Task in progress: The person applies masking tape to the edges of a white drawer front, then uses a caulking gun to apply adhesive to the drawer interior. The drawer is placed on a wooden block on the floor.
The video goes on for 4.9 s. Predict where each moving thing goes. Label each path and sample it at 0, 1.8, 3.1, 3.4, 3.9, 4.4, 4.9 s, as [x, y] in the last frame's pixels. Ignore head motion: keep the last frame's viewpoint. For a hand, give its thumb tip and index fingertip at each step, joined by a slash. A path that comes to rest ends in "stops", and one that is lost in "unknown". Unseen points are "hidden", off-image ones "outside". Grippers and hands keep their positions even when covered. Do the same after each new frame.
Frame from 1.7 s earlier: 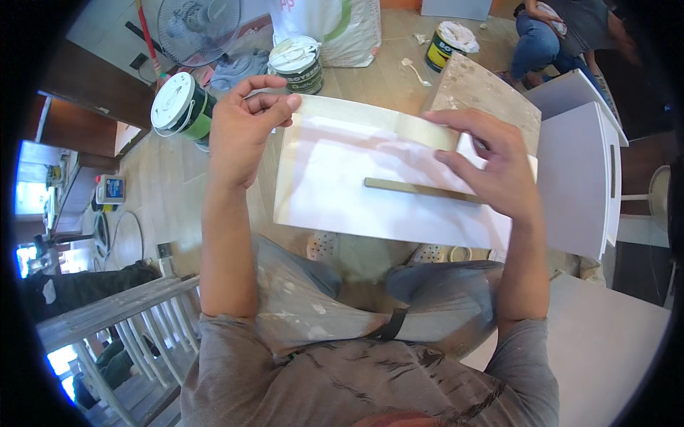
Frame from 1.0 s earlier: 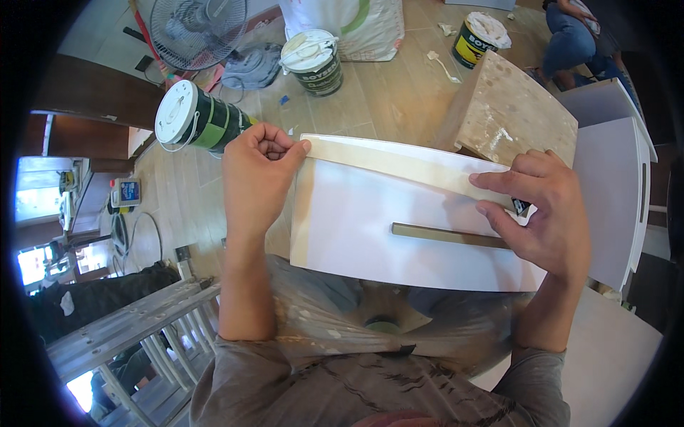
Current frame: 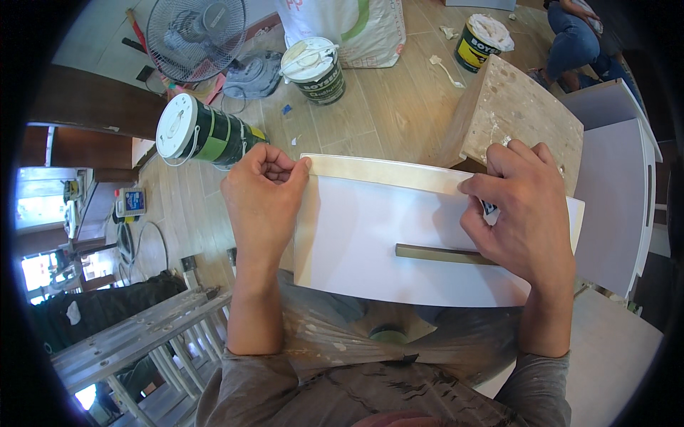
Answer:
roll of cream masking tape: [483, 196] [473, 190] [470, 187] [469, 185] [463, 185] [504, 190] [622, 229]
small dark cutter blade: [488, 207] [476, 195] [475, 191] [472, 188] [465, 187] [536, 184] [631, 224]
right hand: [480, 206]/[485, 202] [472, 190]/[477, 193] [473, 188]/[478, 192] [473, 187]/[477, 191] [469, 191]/[473, 192] [492, 208]/[494, 175] [605, 229]/[611, 227]

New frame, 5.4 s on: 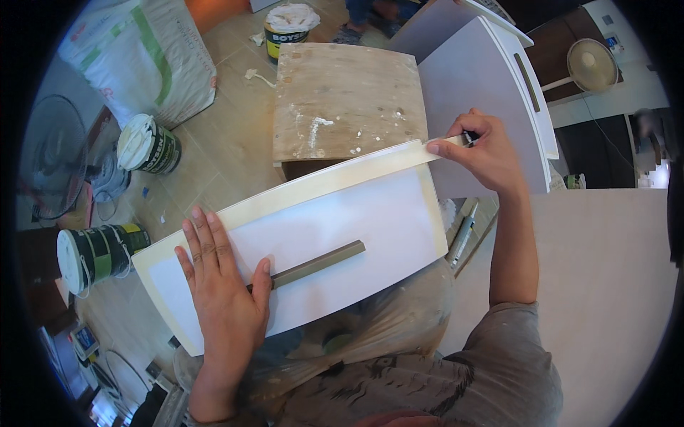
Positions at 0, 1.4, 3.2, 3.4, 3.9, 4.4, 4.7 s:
roll of cream masking tape: [453, 144] [446, 140] [420, 139] [417, 140] [432, 135] [439, 142] [442, 143]
small dark cutter blade: [467, 138] [457, 132] [463, 158] [433, 181] [418, 171] [412, 161] [410, 160]
left hand: [257, 263]/[208, 215] [260, 264]/[207, 217] [424, 135]/[396, 100] [434, 130]/[417, 110] [434, 125]/[434, 115] [444, 134]/[446, 122] [453, 136]/[451, 122]
right hand: [433, 151]/[454, 145] [422, 148]/[441, 145] [463, 161]/[454, 146] [434, 190]/[436, 175] [420, 182]/[425, 172] [415, 178]/[421, 166] [412, 179]/[421, 169]

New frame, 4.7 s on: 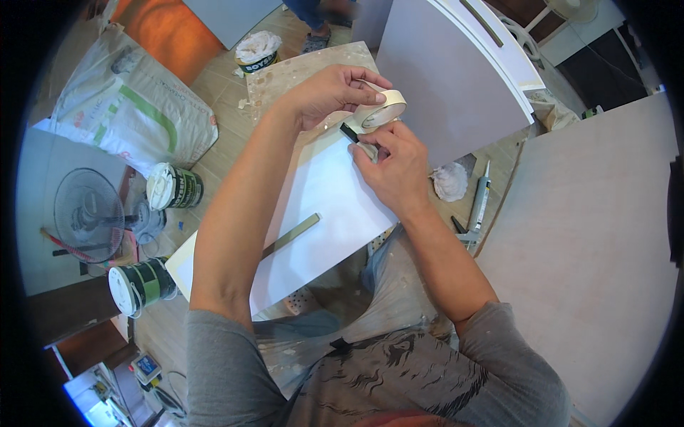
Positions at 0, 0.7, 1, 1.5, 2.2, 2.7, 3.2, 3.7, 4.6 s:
roll of cream masking tape: [381, 110] [379, 100] [379, 101] [378, 99] [378, 98] [376, 99] [375, 104] [360, 95] [314, 110]
small dark cutter blade: [352, 135] [355, 126] [354, 126] [354, 126] [354, 124] [354, 123] [356, 125] [359, 125] [341, 116]
left hand: [383, 100]/[387, 88] [384, 111]/[387, 89] [384, 110]/[389, 90] [380, 111]/[384, 91] [380, 110]/[382, 92] [376, 110]/[374, 100] [381, 109]/[380, 109] [366, 116]/[355, 104] [317, 126]/[310, 118]
right hand: [358, 150]/[365, 139] [359, 146]/[369, 134] [361, 143]/[368, 132] [361, 143]/[371, 133] [358, 140]/[367, 130] [359, 139]/[367, 133] [357, 134]/[368, 132] [358, 133]/[363, 131] [350, 125]/[350, 123]

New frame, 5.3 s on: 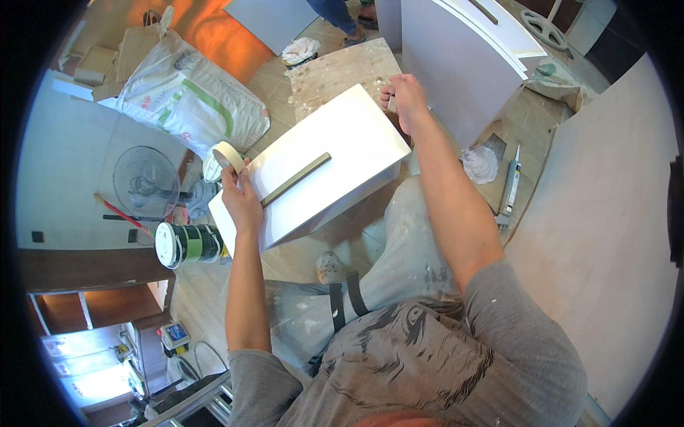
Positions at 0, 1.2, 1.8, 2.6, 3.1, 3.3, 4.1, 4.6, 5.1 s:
roll of cream masking tape: [228, 159] [224, 167] [278, 241] [292, 257] [292, 274] [294, 273] [278, 232] [285, 219] [290, 216]
small dark cutter blade: [391, 101] [373, 84] [314, 220] [312, 233] [313, 244] [314, 245] hidden hidden hidden
left hand: [244, 171]/[242, 168] [240, 177]/[238, 171] [280, 253]/[286, 235] [249, 285]/[263, 272] [274, 293]/[273, 279] [273, 289]/[271, 280] [220, 259]/[221, 254] [236, 252]/[236, 249] [241, 251]/[241, 247]
right hand: [385, 80]/[381, 85] [360, 80]/[365, 86] [298, 245]/[278, 223] [311, 237]/[306, 236] [316, 254]/[312, 251] [317, 258]/[314, 254] [271, 234]/[290, 228] [271, 221]/[289, 206] [278, 220]/[289, 202]

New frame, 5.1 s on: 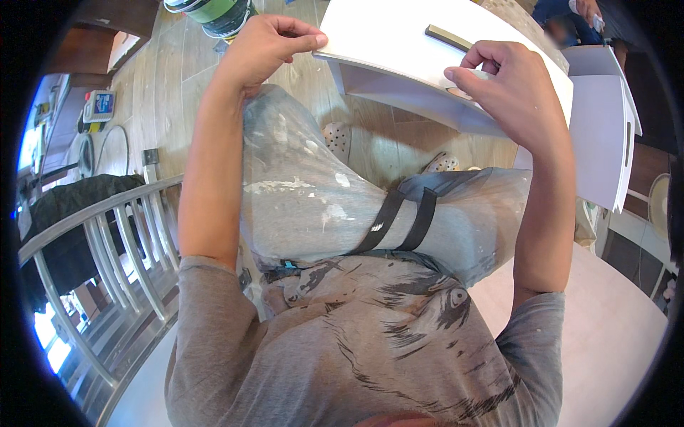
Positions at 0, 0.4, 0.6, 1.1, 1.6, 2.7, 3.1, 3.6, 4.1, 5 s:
left hand: [324, 43]/[318, 39] [323, 43]/[320, 39] [324, 43]/[320, 40] [326, 42]/[323, 37] [325, 43]/[323, 38] [327, 40]/[323, 37] [324, 40]/[321, 38] [326, 41]/[321, 38] [322, 30]/[311, 29] [371, 42]/[329, 49]
right hand: [458, 74]/[475, 75] [442, 74]/[466, 71] [445, 72]/[464, 71] [453, 65]/[469, 62] [453, 65]/[468, 58] [455, 62]/[463, 54] [454, 61]/[461, 55] [456, 62]/[459, 55] [454, 60]/[457, 55] [447, 65]/[456, 49]

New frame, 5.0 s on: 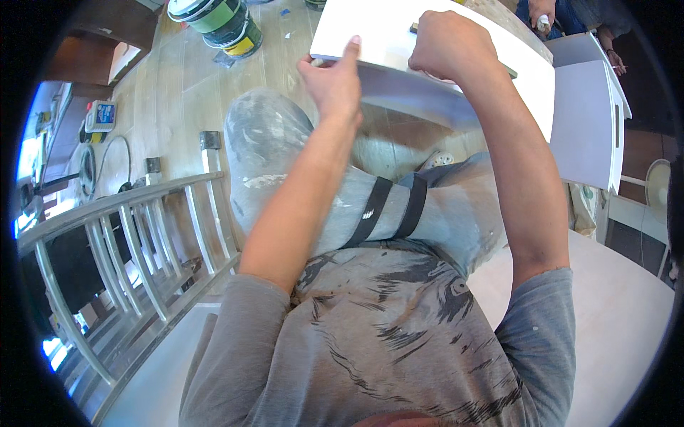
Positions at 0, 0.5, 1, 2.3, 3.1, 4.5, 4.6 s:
roll of cream masking tape: [436, 74] [431, 71] [440, 69] [561, 143] [547, 141] stops
small dark cutter blade: hidden hidden hidden [579, 144] [563, 140] [561, 144] [561, 145]
left hand: [357, 43]/[320, 53] [405, 55]/[388, 67] [391, 105]/[394, 56] [371, 109]/[384, 57] [370, 108]/[387, 56] [371, 116]/[383, 60] [371, 116]/[382, 60]
right hand: [427, 58]/[436, 44] [420, 58]/[435, 44] [416, 56]/[445, 60] [555, 137]/[558, 142] [540, 135]/[543, 138] [539, 137]/[541, 143] [540, 137]/[541, 143]

